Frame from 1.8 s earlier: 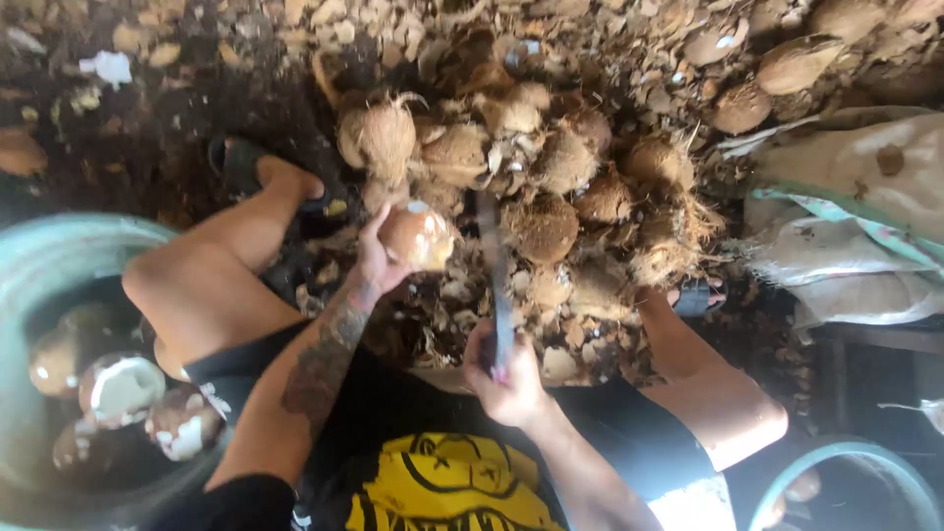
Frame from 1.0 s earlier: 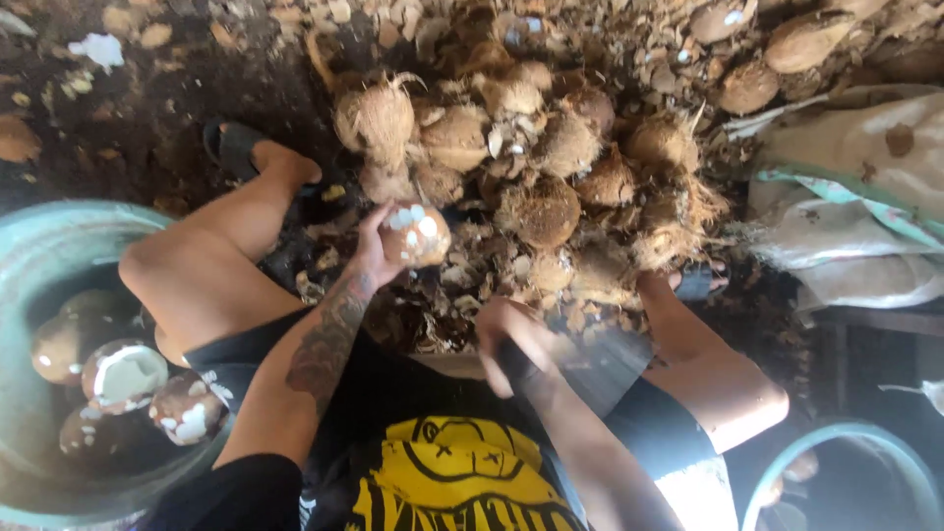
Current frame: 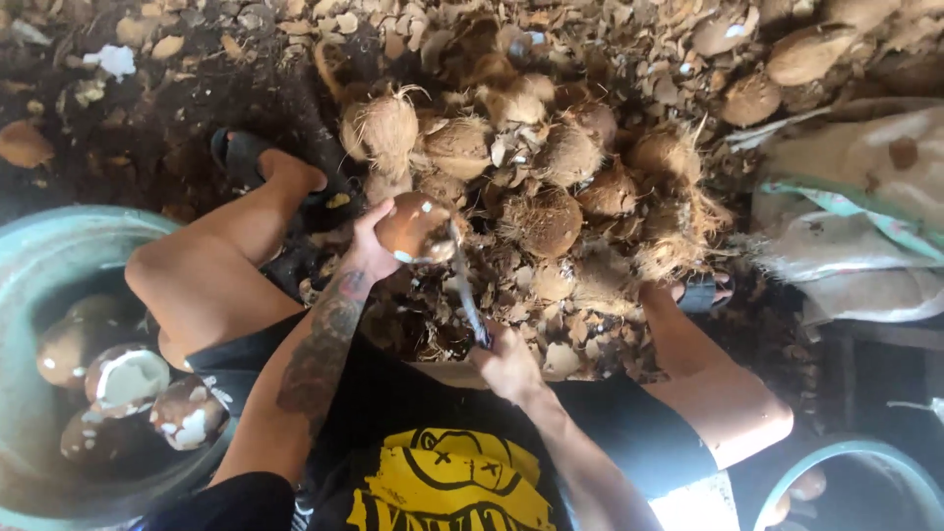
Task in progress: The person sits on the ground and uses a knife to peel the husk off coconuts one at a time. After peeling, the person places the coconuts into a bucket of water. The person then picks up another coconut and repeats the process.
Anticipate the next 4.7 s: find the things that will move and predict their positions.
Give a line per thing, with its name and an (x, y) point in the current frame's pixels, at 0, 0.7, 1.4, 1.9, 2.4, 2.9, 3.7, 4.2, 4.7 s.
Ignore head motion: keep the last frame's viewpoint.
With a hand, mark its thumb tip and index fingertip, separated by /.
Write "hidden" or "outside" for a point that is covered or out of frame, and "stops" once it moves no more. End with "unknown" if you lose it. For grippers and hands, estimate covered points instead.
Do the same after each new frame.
peeled brown coconut with white spots: (415, 229) (413, 245) (412, 255) (411, 230) (430, 253) (424, 251) (424, 243) (435, 251) (440, 276)
curved knife: (468, 292) (686, 374) (595, 403) (492, 273) (477, 291) (458, 296) (496, 258) (465, 261) (479, 267)
left hand: (393, 194)/(420, 204) (398, 207)/(424, 223) (405, 220)/(420, 235) (383, 195)/(420, 200) (426, 218)/(436, 228) (410, 219)/(430, 226) (397, 203)/(432, 207) (430, 218)/(452, 216) (447, 293)/(462, 244)
right hand: (473, 361)/(477, 364) (525, 366)/(540, 378) (471, 329)/(471, 317) (479, 322)/(481, 316) (472, 331)/(467, 300) (458, 335)/(459, 305) (468, 283)/(476, 276) (457, 293)/(472, 291) (479, 298)/(494, 303)

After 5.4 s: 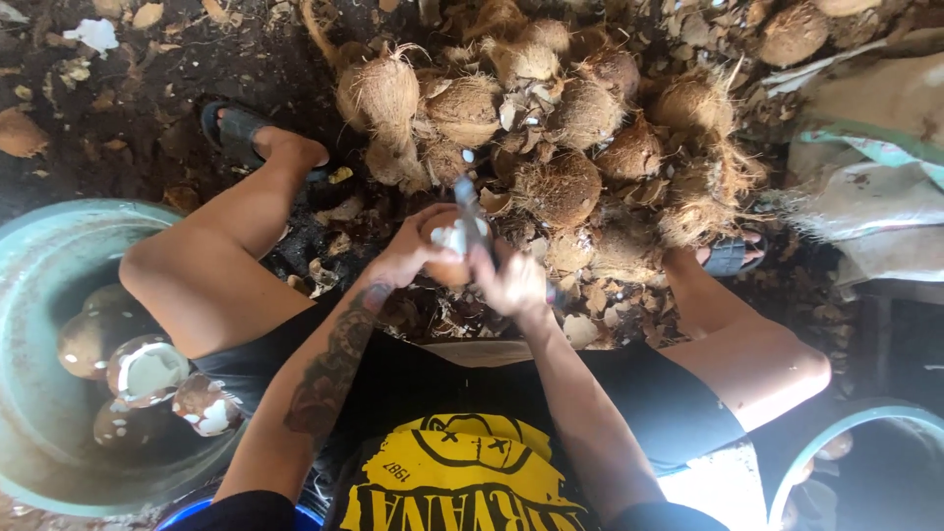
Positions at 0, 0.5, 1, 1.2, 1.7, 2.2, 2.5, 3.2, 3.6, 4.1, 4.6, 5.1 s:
curved knife: (475, 236) (470, 259) (553, 224) (495, 234) (546, 232) (505, 216) (550, 218) (545, 224) (488, 233) (504, 231) (538, 244) (482, 226)
left hand: (468, 263)/(466, 209) (469, 272)/(470, 225) (443, 214)/(464, 217) (451, 220)/(464, 204) (449, 226)/(459, 201) (436, 200)/(461, 202) (420, 198)/(462, 208) (428, 198)/(463, 208) (442, 211)/(455, 212) (415, 208)/(455, 211) (409, 234)/(464, 207) (434, 239)/(464, 205)
right hand: (476, 260)/(481, 247) (464, 290)/(485, 287) (548, 227)/(543, 229) (492, 269)/(509, 223) (540, 231)/(544, 222) (500, 220)/(497, 226) (542, 222)/(560, 203) (543, 235)/(548, 218) (486, 265)/(492, 227) (510, 255)/(517, 227) (507, 230)/(507, 216) (483, 264)/(493, 222)

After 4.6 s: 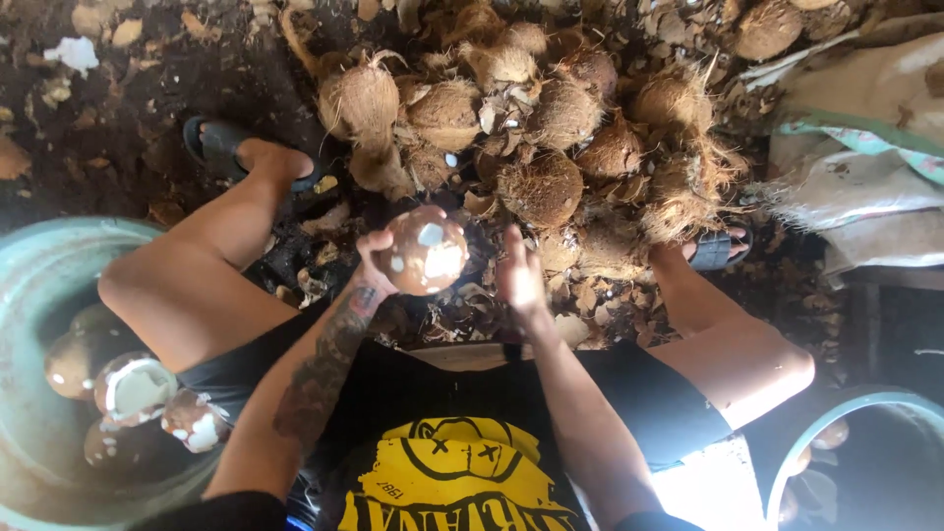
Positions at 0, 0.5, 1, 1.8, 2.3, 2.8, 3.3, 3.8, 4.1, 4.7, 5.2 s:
peeled brown coconut with white spots: (425, 251) (427, 247) (424, 232) (425, 237) (437, 246) (430, 236) (435, 241) (437, 244) (430, 241) (444, 272) (428, 266)
curved knife: (519, 243) (461, 228) (481, 233) (524, 210) (518, 213) (488, 206) (482, 214) (489, 217) (462, 228) (507, 204) (480, 244)
left hand: (389, 238)/(444, 209) (416, 242)/(444, 207) (391, 199)/(439, 206) (389, 202)/(436, 214) (402, 209)/(446, 212) (398, 201)/(432, 205) (414, 208)/(434, 208) (414, 225)/(436, 203) (419, 226)/(434, 201) (452, 288)/(481, 207) (446, 297)/(462, 216)
right hand: (487, 230)/(488, 216) (463, 264)/(473, 223) (480, 261)/(484, 228) (521, 232)/(531, 206) (516, 226)/(519, 206) (471, 230)/(488, 218) (459, 240)/(477, 222) (492, 248)/(494, 216) (464, 271)/(466, 224) (507, 239)/(527, 171) (495, 245)/(481, 192)

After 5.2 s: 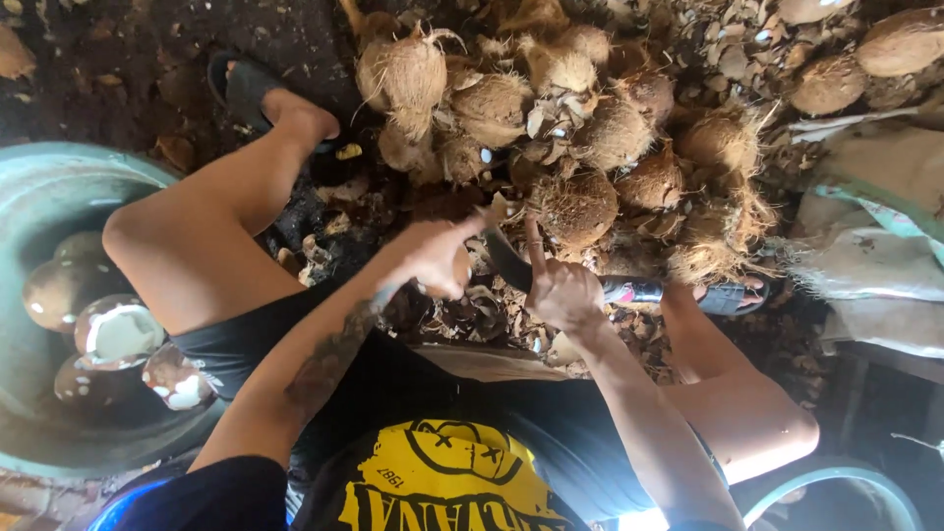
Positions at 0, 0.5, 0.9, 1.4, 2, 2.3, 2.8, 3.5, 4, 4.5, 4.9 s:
peeled brown coconut with white spots: (447, 268) (446, 220) (454, 216) (462, 223) (454, 218) (464, 231) (461, 234) (461, 292) (423, 213) (448, 206) (465, 178)
curved knife: (509, 263) (604, 140) (589, 153) (472, 261) (473, 233) (554, 218) (526, 223) (504, 244) (561, 182) (579, 149) (584, 204)
left hand: (459, 305)/(490, 223) (430, 176)/(451, 189) (404, 192)/(442, 162) (440, 189)/(464, 207) (435, 183)/(461, 194) (449, 210)/(465, 196) (453, 220)/(476, 192) (476, 320)/(514, 249) (438, 195)/(428, 180) (418, 169)/(441, 174) (403, 150)/(433, 142)
right hand: (523, 266)/(521, 209) (582, 164)/(618, 134) (569, 171)/(596, 140) (466, 299)/(472, 243) (469, 262)/(481, 218) (552, 254)/(536, 230) (518, 245)/(525, 215) (523, 275)/(522, 223) (546, 208)/(564, 169) (556, 191)/(602, 155) (415, 222)/(462, 151)

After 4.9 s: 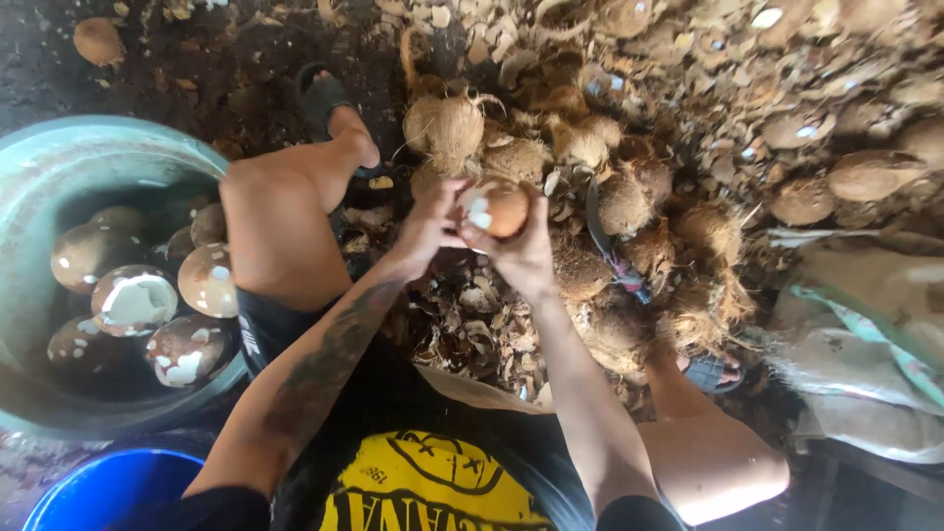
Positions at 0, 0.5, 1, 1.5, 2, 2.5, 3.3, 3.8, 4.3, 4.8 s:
peeled brown coconut with white spots: (494, 209) (219, 164) (186, 188) (187, 199) (149, 204) stops
curved knife: (602, 239) (602, 239) (602, 239) (602, 239) (602, 239) (602, 239) (602, 226) (789, 310) (793, 294) (698, 250)
coconut with hairy husk: (580, 268) (580, 268) (580, 268) (580, 268) (580, 268) (580, 268) (580, 268) (597, 260) (584, 262) (542, 186)
left hand: (446, 179)/(469, 179) (156, 212)/(153, 191) (152, 296)/(119, 276) (136, 291)/(114, 269) (112, 224)/(87, 209) (390, 124)/(394, 109) (434, 246)/(430, 238) (598, 268)/(613, 253) (550, 277)/(589, 257) (472, 153)/(498, 145)
right hand: (452, 233)/(501, 182) (187, 180)/(204, 117) (197, 223)/(135, 172) (206, 218)/(161, 180) (215, 156)/(201, 121) (569, 113)/(568, 103) (605, 276)/(619, 270) (746, 300)/(743, 300) (756, 295)/(742, 299) (636, 294)/(635, 296)

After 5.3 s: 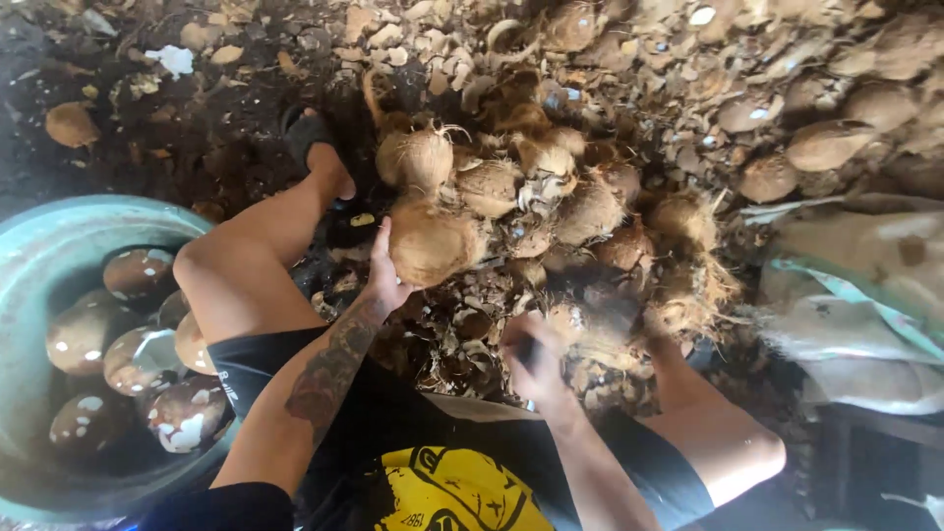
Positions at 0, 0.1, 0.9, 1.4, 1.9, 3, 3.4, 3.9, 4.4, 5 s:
curved knife: (568, 324) (486, 306) (566, 323) (531, 330) (540, 272) hidden hidden (571, 224) (571, 224) hidden
coconut with hairy husk: (434, 242) (434, 245) (436, 254) (418, 234) (442, 290) (436, 320) (458, 305) (446, 270) (473, 262) (457, 286)
strip of coconut husk fiber: hidden hidden hidden hidden hidden (486, 292) (533, 253) (614, 277) (692, 300) (692, 300)
left hand: (386, 210)/(415, 225) (401, 204)/(417, 219) (400, 219)/(431, 226) (417, 223)/(446, 225) (435, 256)/(459, 242) (479, 314)/(507, 267) (446, 295)/(491, 252) (430, 238)/(459, 233) (447, 220)/(473, 229) (456, 250)/(473, 230)
right hand: (509, 348)/(498, 344) (490, 368)/(488, 375) (504, 376)/(505, 389) (527, 369)/(527, 375) (545, 316)/(564, 302) (541, 219)/(520, 240) (613, 178)/(586, 211) (741, 247)/(765, 246) (482, 257)/(483, 253) (567, 202)/(532, 254)

